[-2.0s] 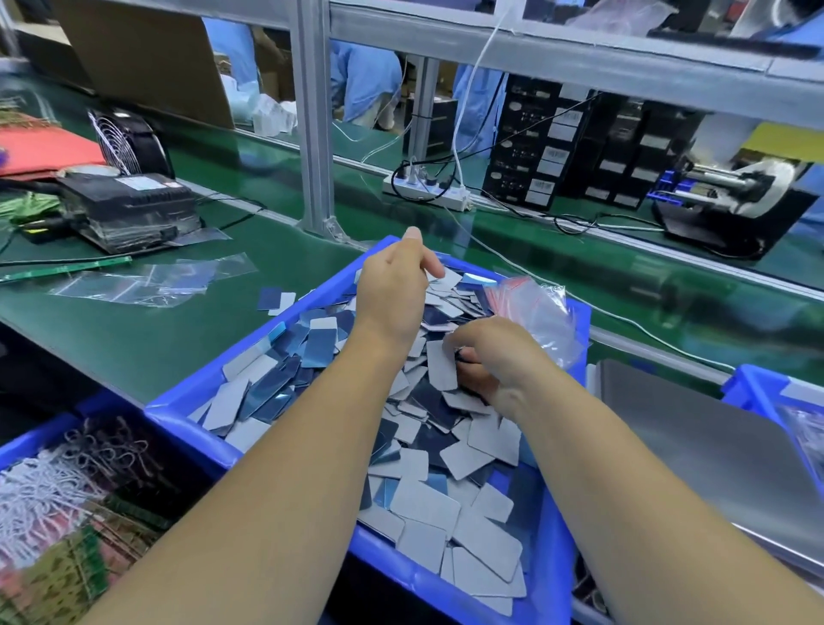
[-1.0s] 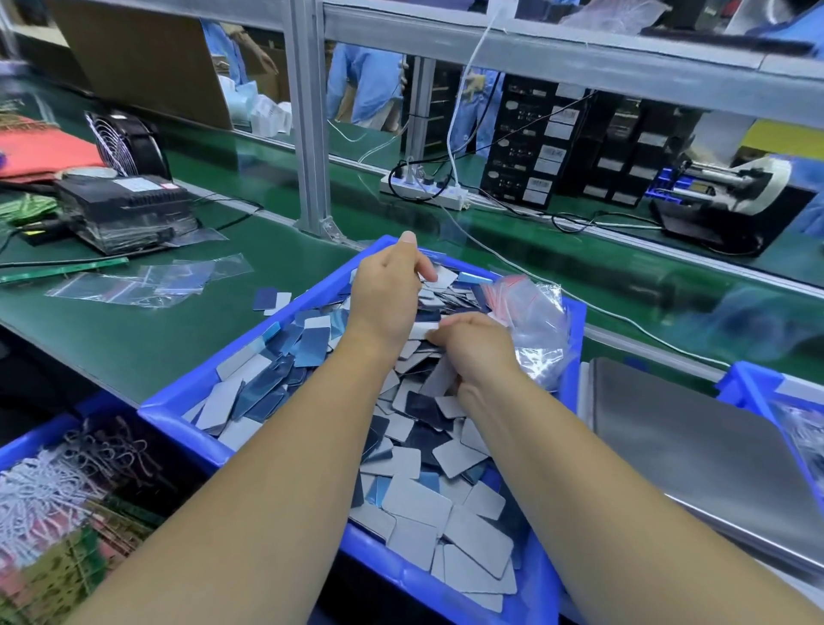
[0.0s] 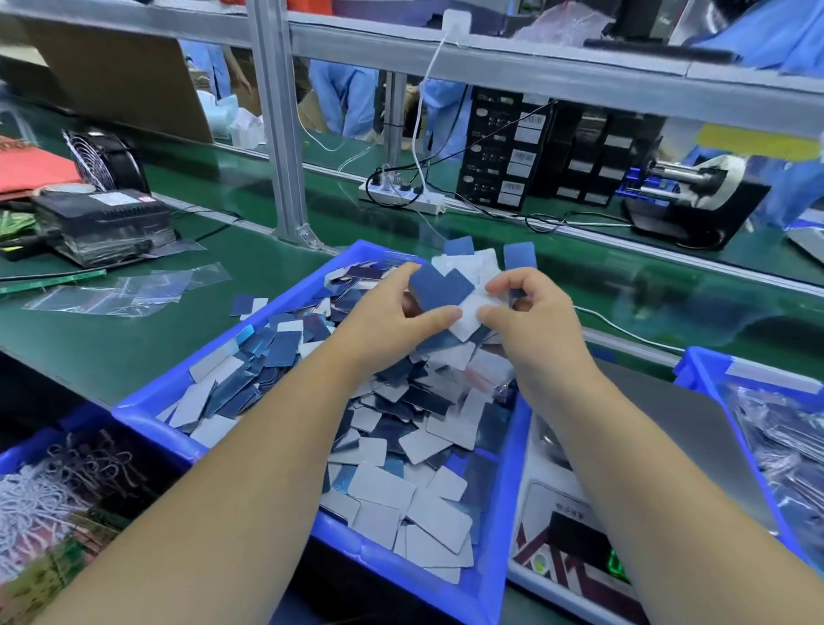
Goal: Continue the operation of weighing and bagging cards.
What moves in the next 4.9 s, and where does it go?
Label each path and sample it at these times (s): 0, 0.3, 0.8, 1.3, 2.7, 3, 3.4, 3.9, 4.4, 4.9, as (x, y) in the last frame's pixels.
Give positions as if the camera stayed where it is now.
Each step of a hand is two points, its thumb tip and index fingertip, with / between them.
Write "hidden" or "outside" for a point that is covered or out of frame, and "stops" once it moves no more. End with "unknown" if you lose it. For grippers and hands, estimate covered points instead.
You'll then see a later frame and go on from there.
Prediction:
bunch of blue and white cards: (461, 299) (457, 315) (444, 326) (520, 327) (642, 424) (642, 424) (642, 424) (638, 428) (643, 429) (660, 434)
left hand: (462, 306)/(449, 276) (454, 308)/(442, 275) (432, 292)/(427, 289) (510, 282)/(491, 302) (588, 351)/(597, 366) (576, 348)/(585, 370) (586, 355)/(592, 366) (625, 411)/(622, 374) (629, 415)/(637, 367) (641, 407)/(649, 342)
right hand: (478, 314)/(481, 287) (468, 331)/(486, 281) (463, 338)/(464, 313) (513, 332)/(516, 302) (674, 377)/(666, 381) (680, 372)/(671, 380) (674, 374)/(666, 382) (630, 403)/(640, 389) (631, 410)/(638, 377) (639, 391)/(655, 358)

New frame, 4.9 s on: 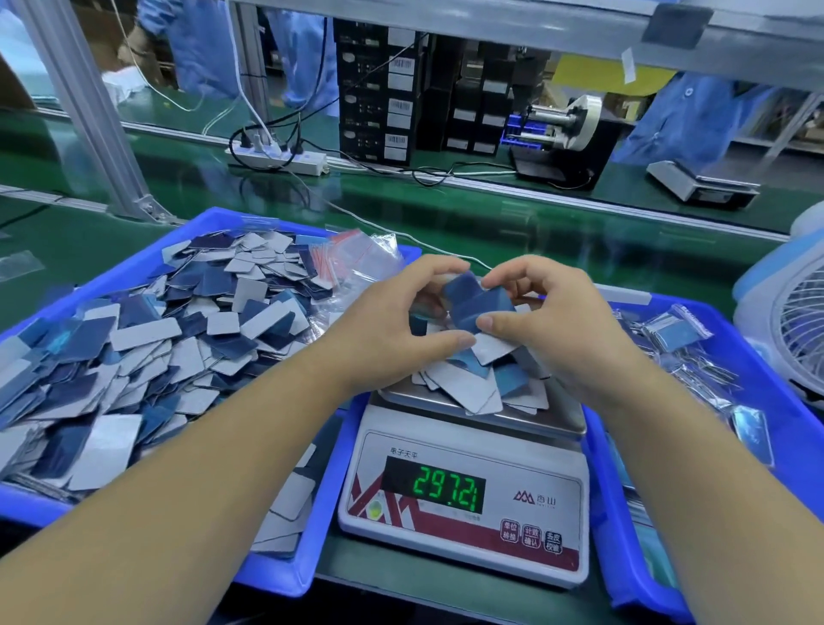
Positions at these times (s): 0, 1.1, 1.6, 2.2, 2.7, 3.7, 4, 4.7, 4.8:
small bunch of mostly blue cards: (471, 304) (453, 286) (401, 289) hidden hidden hidden hidden hidden hidden
small bunch of white cards: hidden hidden hidden (448, 351) (449, 345) (384, 286) (329, 336) hidden hidden
left hand: (469, 339)/(471, 273) (467, 289)/(471, 274) (397, 297)/(413, 277) (384, 308)/(392, 283) (456, 366)/(457, 318) (378, 282)/(396, 252) (327, 301)/(323, 312) (431, 311)/(428, 293) (440, 322)/(430, 299)
right hand: (474, 324)/(481, 289) (460, 290)/(474, 257) (466, 284)/(472, 248) (463, 393)/(468, 334) (465, 385)/(475, 334) (471, 351)/(486, 325) (475, 343)/(491, 329) (489, 344)/(498, 302) (491, 350)/(494, 302)

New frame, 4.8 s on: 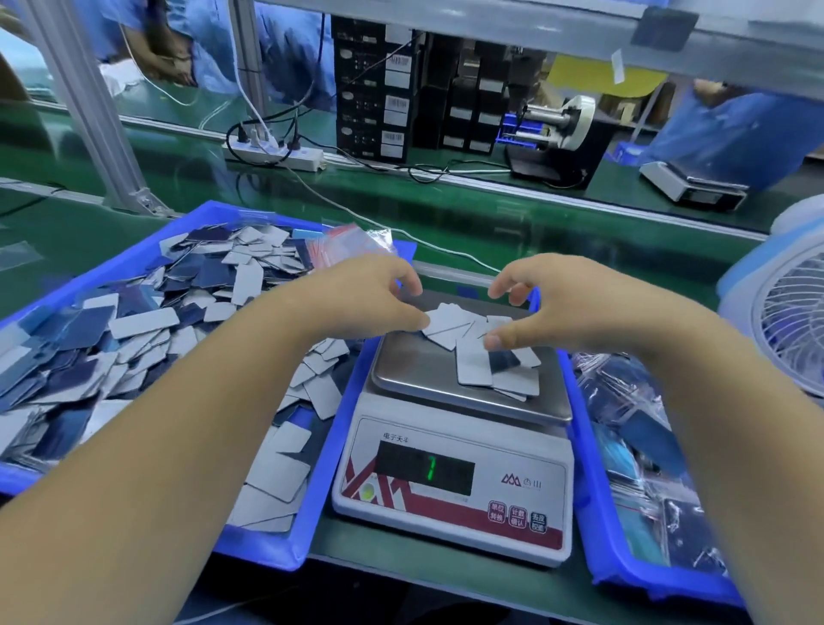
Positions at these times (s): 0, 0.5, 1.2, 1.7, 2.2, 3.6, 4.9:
bunch of blue and white cards: (487, 350) (489, 348) (490, 345) (486, 334) (486, 334) (479, 342) (504, 334)
left hand: (432, 314)/(423, 291) (450, 324)/(418, 310) (503, 370)/(443, 314) (481, 369)/(448, 320) (493, 374)/(453, 319) (423, 283)/(441, 256) (481, 358)/(485, 308)
right hand: (480, 340)/(485, 295) (474, 363)/(507, 325) (508, 374)/(506, 327) (482, 371)/(488, 331) (484, 365)/(483, 321) (476, 327)/(492, 316) (492, 362)/(516, 333)

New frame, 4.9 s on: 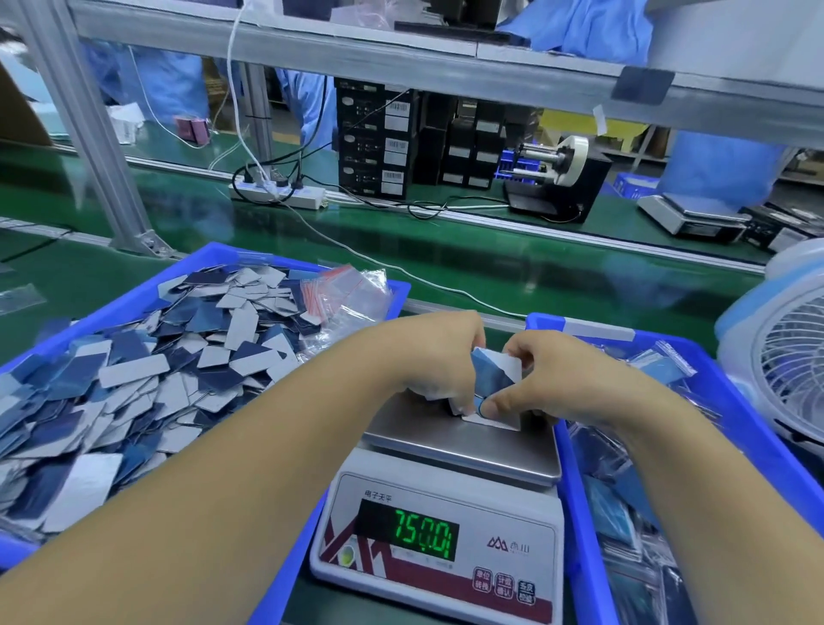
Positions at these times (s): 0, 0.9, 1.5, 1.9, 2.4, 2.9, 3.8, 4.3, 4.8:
bunch of blue and white cards: (491, 384) (471, 353) (467, 353) (468, 358) (470, 352) (463, 356) (467, 366) (474, 363) (494, 365)
left hand: (468, 408)/(473, 354) (455, 372)/(478, 336) (445, 370)/(480, 317) (443, 377)/(493, 306) (442, 373)/(484, 306) (460, 371)/(472, 351) (453, 369)/(472, 309) (446, 374)/(489, 303) (466, 387)/(518, 312)
right hand: (478, 413)/(505, 381) (465, 376)/(469, 345) (458, 373)/(466, 352) (453, 376)/(464, 351) (458, 374)/(464, 353) (478, 352)/(468, 359) (493, 355)/(467, 349) (462, 378)/(451, 353) (474, 379)/(454, 365)

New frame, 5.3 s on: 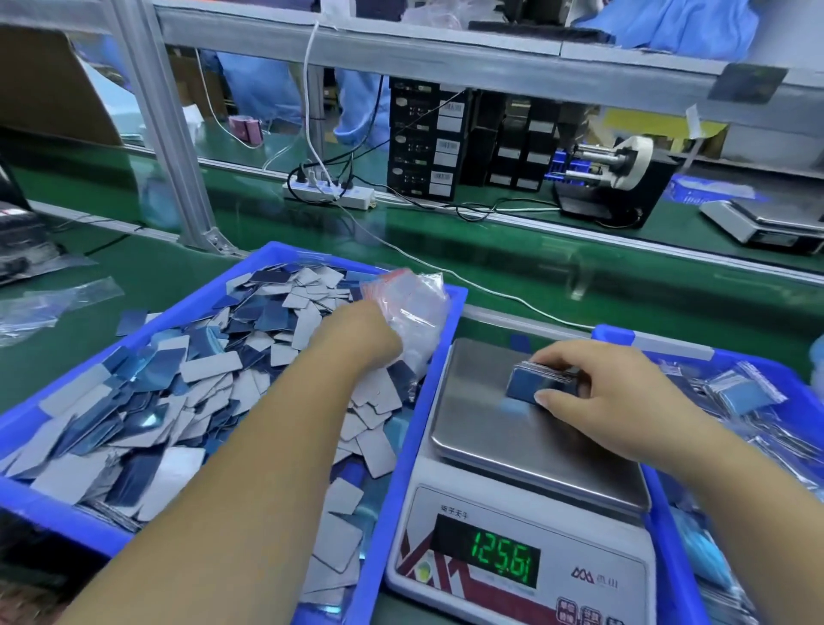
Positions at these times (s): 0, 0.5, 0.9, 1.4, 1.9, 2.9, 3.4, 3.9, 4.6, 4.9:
bunch of blue and white cards: (538, 384) (538, 385) (541, 371) (539, 370) (556, 330) (541, 381) (538, 385) (546, 340) (552, 333) (545, 342)
small clear zip bag: (409, 309) (411, 310) (417, 283) (407, 277) (519, 298) (465, 272) (493, 296) (487, 287) (499, 295) (517, 306)
left hand: (378, 342)/(379, 337) (358, 319)/(367, 324) (386, 279)/(394, 294) (395, 281)/(386, 285) (510, 318)/(500, 313) (502, 287)/(481, 317) (518, 311)/(485, 337) (531, 296)/(530, 333) (534, 330)/(539, 312) (546, 351)/(553, 338)
right hand: (537, 394)/(525, 372) (535, 395)/(526, 373) (535, 381)/(538, 374) (530, 379)/(535, 367) (555, 340)/(546, 327) (539, 390)/(529, 370) (533, 392)/(516, 373) (545, 351)/(532, 330) (549, 349)/(554, 314) (543, 358)/(563, 321)

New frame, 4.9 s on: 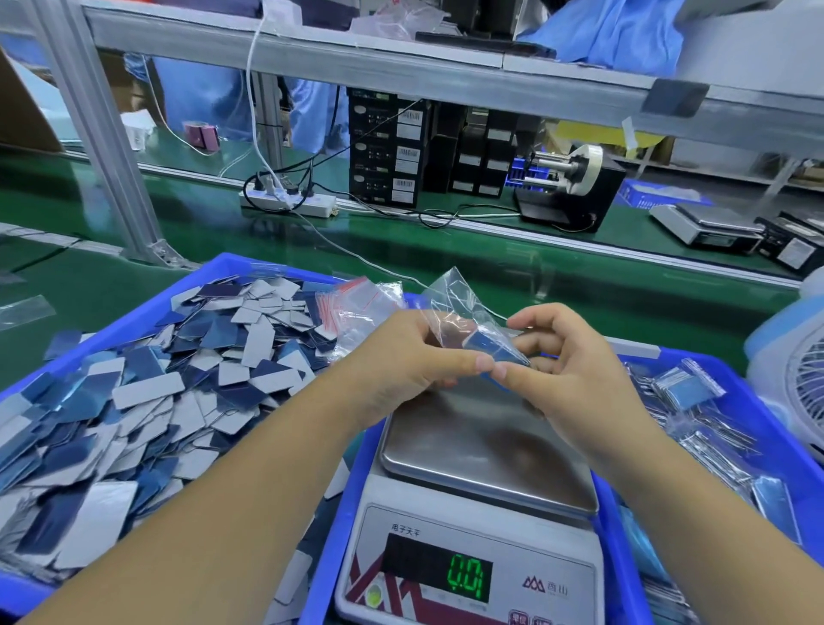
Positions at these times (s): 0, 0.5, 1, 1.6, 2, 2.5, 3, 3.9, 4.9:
bunch of blue and white cards: (492, 350) (477, 333) (458, 334) (471, 353) (466, 384) (461, 382) (458, 388) (465, 398) (486, 393)
small clear zip bag: (463, 316) (459, 307) (460, 320) (476, 343) (471, 371) (466, 370) (464, 374) (470, 384) (487, 383)
left hand: (493, 360)/(501, 346) (498, 349)/(498, 336) (503, 359)/(505, 343) (493, 367)/(509, 335) (488, 378)/(500, 342) (479, 380)/(487, 345) (480, 383)/(488, 351) (486, 397)/(490, 352) (490, 356)/(485, 355)
right hand: (490, 367)/(508, 329) (503, 355)/(513, 344) (500, 351)/(502, 346) (497, 352)/(501, 357) (507, 357)/(506, 328) (501, 363)/(502, 350) (517, 367)/(505, 364) (504, 385)/(497, 367) (514, 362)/(525, 348)

